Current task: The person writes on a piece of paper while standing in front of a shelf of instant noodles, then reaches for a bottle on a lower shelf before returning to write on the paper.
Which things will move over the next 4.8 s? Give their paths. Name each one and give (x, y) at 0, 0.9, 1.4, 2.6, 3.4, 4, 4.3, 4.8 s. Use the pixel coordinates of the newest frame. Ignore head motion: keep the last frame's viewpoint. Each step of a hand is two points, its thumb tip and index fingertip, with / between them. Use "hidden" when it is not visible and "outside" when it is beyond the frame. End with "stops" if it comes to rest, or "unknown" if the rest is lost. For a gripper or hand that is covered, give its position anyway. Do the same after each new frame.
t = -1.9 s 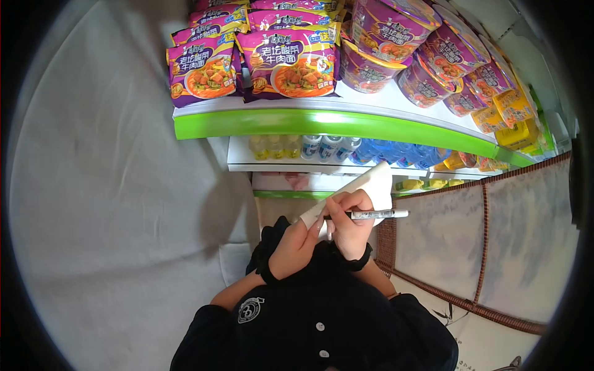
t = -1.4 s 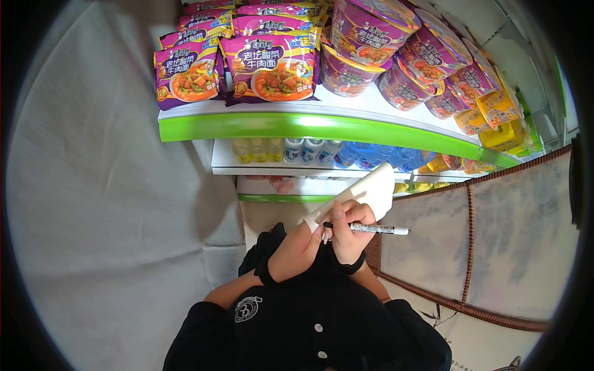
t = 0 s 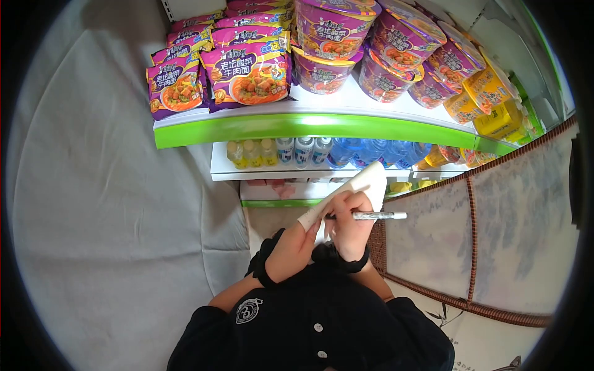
white sheet of paper with handwriting: (353, 191) (337, 197) (342, 109) (361, 105) stops
black and white pen: (369, 216) (419, 210) (409, 158) (364, 149) (352, 150) (355, 150) (352, 150) (358, 150)
left hand: (318, 225)/(323, 205) (296, 216)/(286, 181) (302, 131)/(296, 118) (320, 104)/(311, 109) (319, 110)/(312, 113) (322, 110)/(312, 112) (319, 110)/(315, 110) (319, 108)/(311, 114)
right hand: (335, 199)/(345, 210) (395, 194)/(416, 195) (390, 136)/(404, 142) (336, 133)/(335, 136) (331, 129)/(335, 142) (333, 127)/(334, 141) (331, 130)/(334, 142) (338, 127)/(339, 143)

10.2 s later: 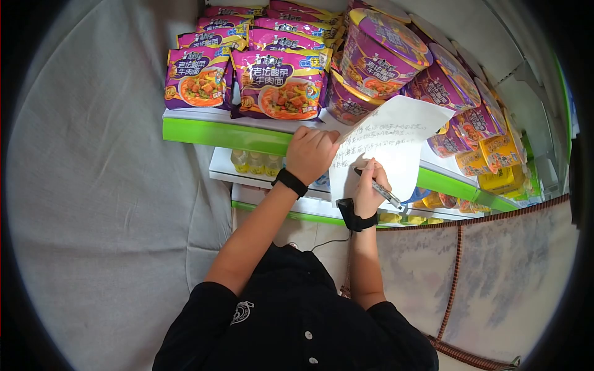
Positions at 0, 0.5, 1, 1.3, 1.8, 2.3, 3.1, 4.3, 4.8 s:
black and white pen: (379, 188) (380, 186) (378, 187) (380, 187) (381, 187) (385, 182) (388, 182) (392, 184) (393, 186)
right hand: (367, 163)/(362, 174) (369, 160)/(365, 173) (369, 161)/(364, 176) (371, 160)/(365, 174) (371, 160)/(364, 174) (377, 158)/(370, 172) (379, 158)/(373, 172) (385, 159)/(376, 173) (384, 160)/(378, 176)

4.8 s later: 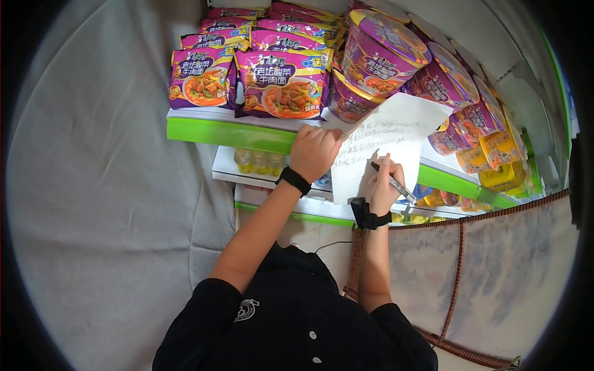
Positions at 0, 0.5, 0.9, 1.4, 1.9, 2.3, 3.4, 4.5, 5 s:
white sheet of paper with handwriting: (386, 146) (385, 146) (380, 148) (368, 157) (358, 164) (354, 164) (364, 159) (382, 142) (378, 138)
black and white pen: (394, 183) (393, 183) (396, 190) (303, 232) (290, 206) (280, 186) (278, 159) (411, 210) (400, 178)
left hand: (343, 141)/(337, 137) (346, 137)/(334, 142) (340, 143)/(337, 138) (342, 140)/(336, 142) (338, 143)/(333, 144) (340, 144)/(335, 145) (337, 145)/(334, 145) (337, 140)/(335, 137) (331, 137)/(333, 132)
right hand: (386, 157)/(380, 173) (388, 158)/(380, 173) (390, 166)/(382, 183) (279, 220)/(279, 214) (250, 195)/(245, 189) (268, 187)/(266, 185) (274, 175)/(271, 159) (399, 188)/(394, 198) (386, 153)/(386, 168)

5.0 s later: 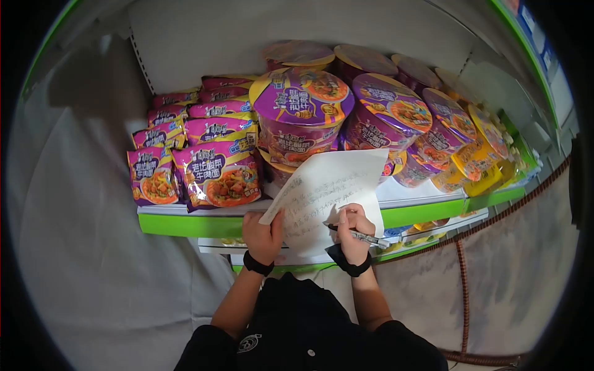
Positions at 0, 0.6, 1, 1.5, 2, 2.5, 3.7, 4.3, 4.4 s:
white sheet of paper with handwriting: (328, 200) (331, 201) (330, 199) (329, 205) (351, 187) (341, 189) (345, 188) stops
black and white pen: (360, 236) (353, 236) (363, 236) (397, 231) (419, 219) (407, 239) (349, 241) (356, 235) (355, 232)
left hand: (279, 214)/(279, 208) (280, 212)/(279, 212) (279, 212)/(278, 212) (278, 212)/(278, 209) (302, 212)/(302, 205) (300, 209)/(301, 204) (301, 204)/(300, 203) (304, 202)/(288, 213) (303, 202)/(288, 214)
right hand: (340, 214)/(342, 230) (334, 215)/(337, 231) (346, 217)/(349, 231) (387, 212)/(388, 204) (406, 191)/(417, 194) (399, 212)/(411, 211) (322, 226)/(323, 236) (335, 217)/(326, 226) (335, 216)/(326, 225)

